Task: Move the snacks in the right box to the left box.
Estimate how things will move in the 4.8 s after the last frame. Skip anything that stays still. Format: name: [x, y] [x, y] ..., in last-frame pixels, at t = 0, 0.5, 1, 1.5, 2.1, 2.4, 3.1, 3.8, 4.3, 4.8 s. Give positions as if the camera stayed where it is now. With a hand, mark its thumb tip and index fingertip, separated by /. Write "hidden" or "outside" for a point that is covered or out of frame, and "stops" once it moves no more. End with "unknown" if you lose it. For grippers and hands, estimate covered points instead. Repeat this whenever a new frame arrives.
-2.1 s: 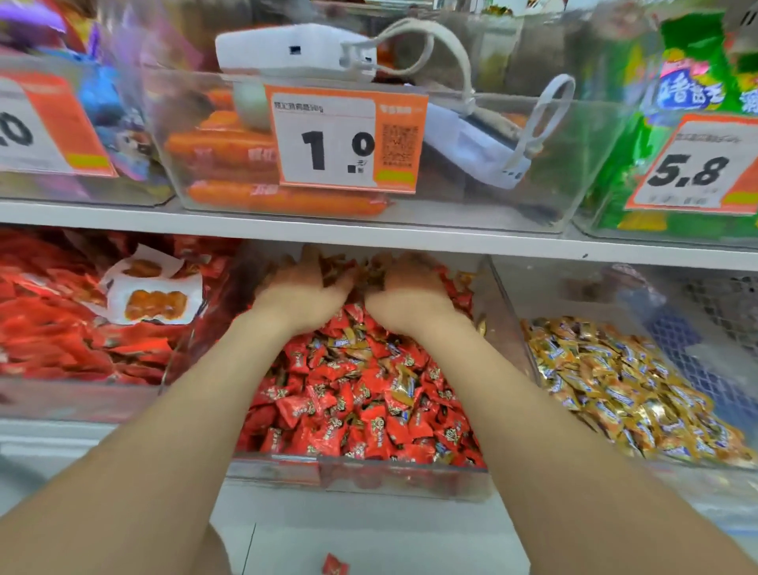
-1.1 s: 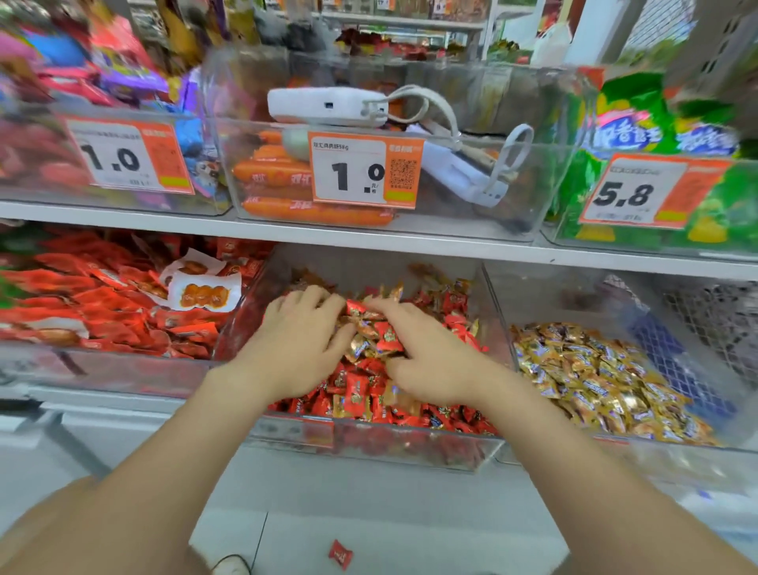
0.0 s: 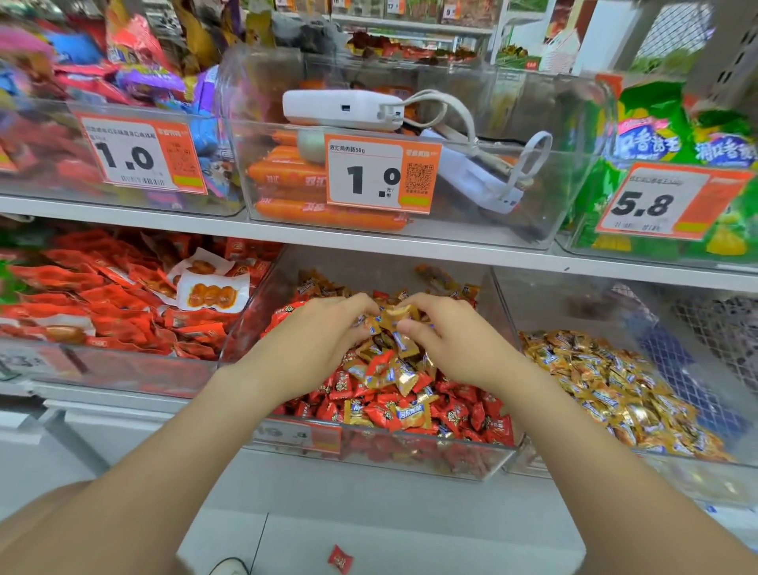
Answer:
handful of gold-wrapped candies: [400, 313] [404, 303] [415, 301] [427, 311] [441, 324] hidden hidden [419, 352] [437, 326] [441, 335]
handful of gold-wrapped candies: hidden hidden hidden hidden [391, 359] [400, 343] [380, 349] [356, 356] [363, 363] [362, 376]
left hand: [368, 327]/[377, 313] [372, 301]/[350, 325] [370, 382]/[336, 360] [359, 327]/[354, 326] [390, 380]/[408, 348] [394, 348]/[400, 331] [361, 347]/[366, 353] [366, 371]/[359, 355] [390, 369]/[382, 372] [379, 382]/[391, 388]
right hand: [400, 321]/[397, 317] [401, 307]/[417, 324] [412, 309]/[418, 309] [439, 300]/[463, 326] [440, 329]/[422, 315] [450, 314]/[471, 342] [380, 356]/[431, 356] [402, 360]/[422, 357] [417, 314]/[411, 320] [420, 327]/[415, 329]

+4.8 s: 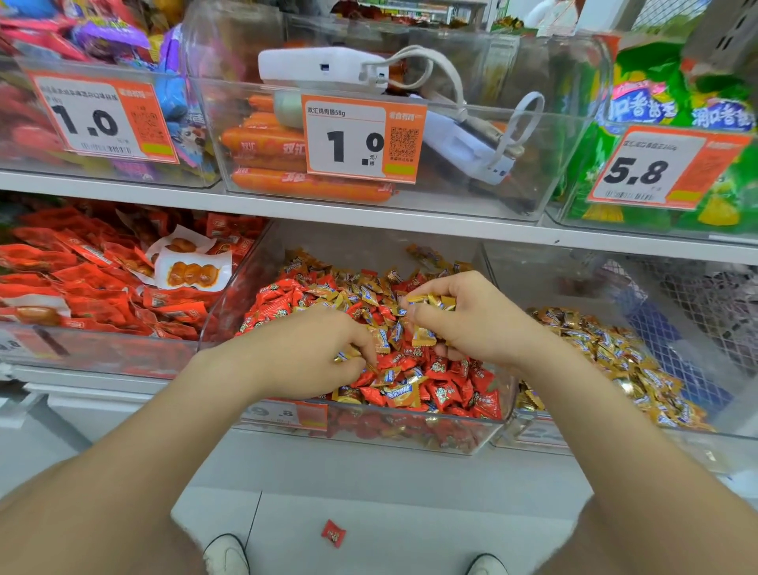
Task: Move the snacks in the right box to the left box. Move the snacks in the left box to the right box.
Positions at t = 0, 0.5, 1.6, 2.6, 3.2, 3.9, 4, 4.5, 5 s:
handful of gold-wrapped candies: [429, 311] [424, 343] [425, 343] [520, 291] [678, 353] hidden hidden hidden hidden
handful of gold-wrapped candies: [348, 353] [339, 341] [347, 368] [392, 315] [617, 342] hidden hidden hidden hidden
left hand: [365, 360]/[378, 365] [371, 357]/[335, 353] [367, 396]/[359, 374] [422, 309]/[418, 307] [632, 351]/[620, 334] [385, 315]/[371, 316] [338, 326]/[304, 313] [328, 398]/[280, 314] [351, 316]/[316, 276]
right hand: [407, 303]/[402, 306] [399, 352]/[383, 356] [410, 355]/[418, 368] [492, 297]/[507, 312] [689, 357]/[668, 342] [465, 339]/[447, 322] [410, 368]/[396, 324] [315, 357]/[300, 317] [380, 330]/[369, 285]

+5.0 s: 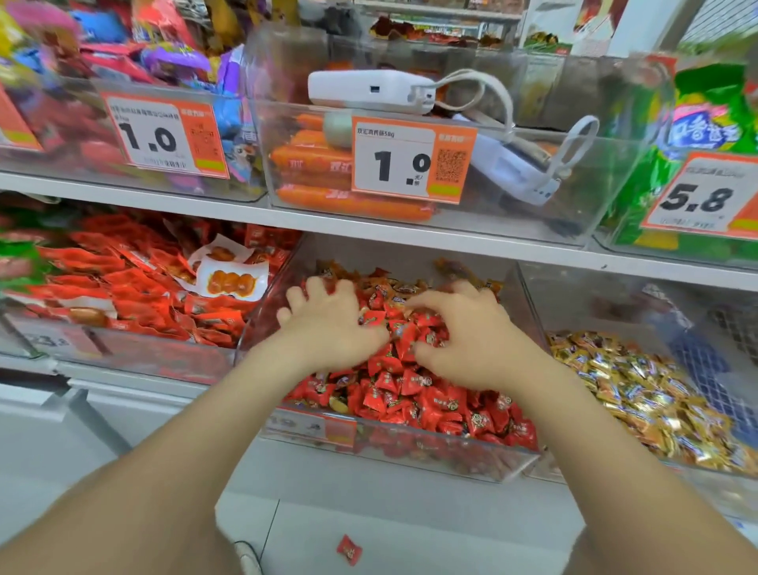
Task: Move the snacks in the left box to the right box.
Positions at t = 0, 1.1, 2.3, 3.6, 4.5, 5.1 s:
handful of gold-wrapped candies: hidden hidden hidden [400, 356] [465, 359] [470, 326]
left hand: [383, 332]/[349, 289] [377, 245]/[374, 245] [377, 397]/[380, 343] [366, 396]/[366, 362] [363, 363]/[364, 368] [375, 344]/[363, 338]
right hand: [413, 348]/[402, 301] [379, 305]/[386, 275] [393, 378]/[400, 323] [377, 373]/[380, 347] [426, 390]/[437, 376] [456, 324]/[470, 349]

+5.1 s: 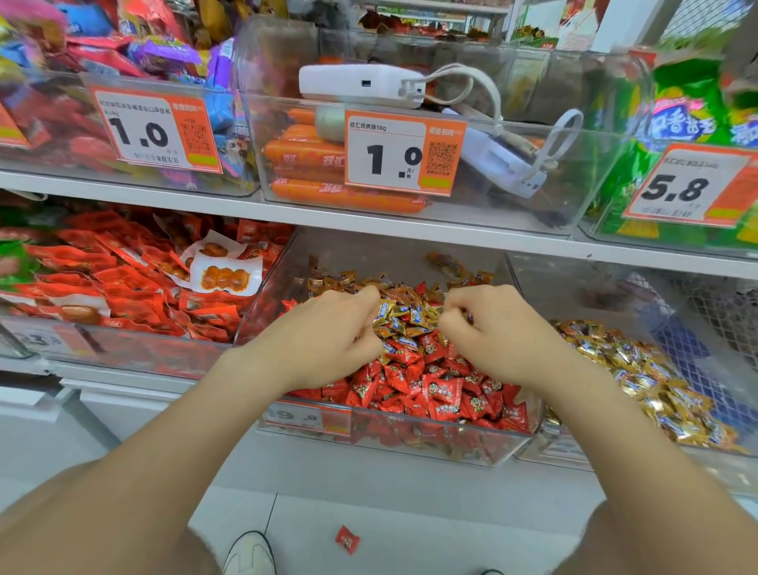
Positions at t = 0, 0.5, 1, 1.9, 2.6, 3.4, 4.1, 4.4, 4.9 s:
handful of gold-wrapped candies: [462, 315] hidden hidden [455, 305] [467, 303] [433, 309] [401, 311] [419, 295] [485, 293]
handful of gold-wrapped candies: hidden hidden hidden [385, 312] [391, 326] [373, 306] [358, 331] [351, 328] [362, 301]
left hand: [370, 335]/[358, 329] [385, 369]/[387, 329] [391, 366]/[392, 320] [398, 324]/[374, 313] [400, 341]/[387, 324] [387, 316]/[381, 309] [367, 347]/[361, 331] [365, 344]/[352, 332] [383, 297]/[378, 306]
right hand: [448, 313]/[462, 338] [412, 298]/[405, 302] [405, 356]/[388, 313] [430, 303]/[433, 309] [441, 308]/[446, 309] [409, 315]/[443, 330] [390, 315]/[394, 307] [410, 294]/[436, 318] [467, 296]/[484, 323]

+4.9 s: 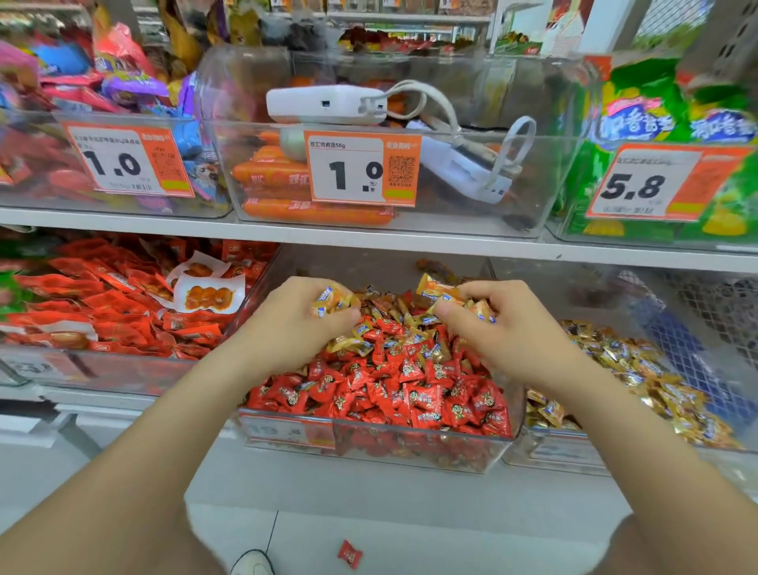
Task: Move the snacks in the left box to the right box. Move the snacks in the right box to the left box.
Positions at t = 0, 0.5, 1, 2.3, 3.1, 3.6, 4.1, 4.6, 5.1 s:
handful of gold-wrapped candies: [457, 299] [630, 357] hidden hidden hidden hidden hidden hidden hidden
handful of gold-wrapped candies: [339, 313] [538, 350] [639, 361] hidden hidden hidden hidden hidden hidden
handful of gold-wrapped candies: hidden hidden hidden hidden [432, 330] [420, 328] [423, 319] [425, 311] [427, 303]
handful of gold-wrapped candies: hidden hidden hidden hidden [346, 325] [341, 330] [335, 336] [339, 322] [342, 309]
left hand: [359, 308]/[355, 317] [572, 348]/[569, 340] [668, 393]/[638, 343] [360, 358]/[367, 309] [350, 333]/[365, 322] [313, 308]/[334, 317] [352, 353]/[349, 329] [347, 358]/[344, 336] [344, 314]/[329, 323]
right hand: [440, 303]/[459, 328] [613, 372]/[592, 329] [708, 374]/[681, 359] [417, 361]/[399, 323] [414, 344]/[418, 326] [408, 332]/[397, 329] [432, 308]/[407, 308] [396, 324]/[402, 298] [414, 298]/[411, 307]

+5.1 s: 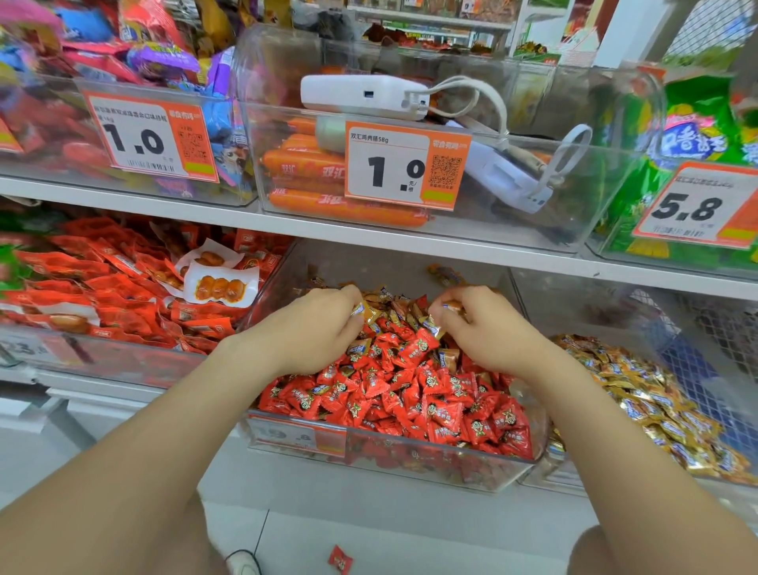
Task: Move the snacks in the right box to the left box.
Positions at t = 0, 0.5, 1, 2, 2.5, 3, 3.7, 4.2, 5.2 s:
handful of gold-wrapped candies: [448, 311] [432, 339] [444, 342] [422, 324] [446, 304] [405, 303] [422, 301] [434, 298] [552, 319]
handful of gold-wrapped candies: [360, 311] hidden hidden [357, 322] hidden hidden hidden [358, 308] [388, 347]
left hand: [361, 316]/[345, 325] [368, 329]/[360, 330] [375, 352]/[374, 333] [363, 314]/[365, 332] [366, 292]/[362, 298] [376, 295]/[343, 299] [359, 345]/[353, 314] [385, 315]/[363, 317] [433, 304]/[428, 317]
right hand: [435, 305]/[431, 313] [418, 346]/[418, 337] [435, 352]/[427, 331] [392, 318]/[400, 345] [422, 292]/[415, 317] [372, 307]/[380, 310] [372, 337]/[382, 320] [410, 290]/[408, 294] [512, 295]/[522, 333]

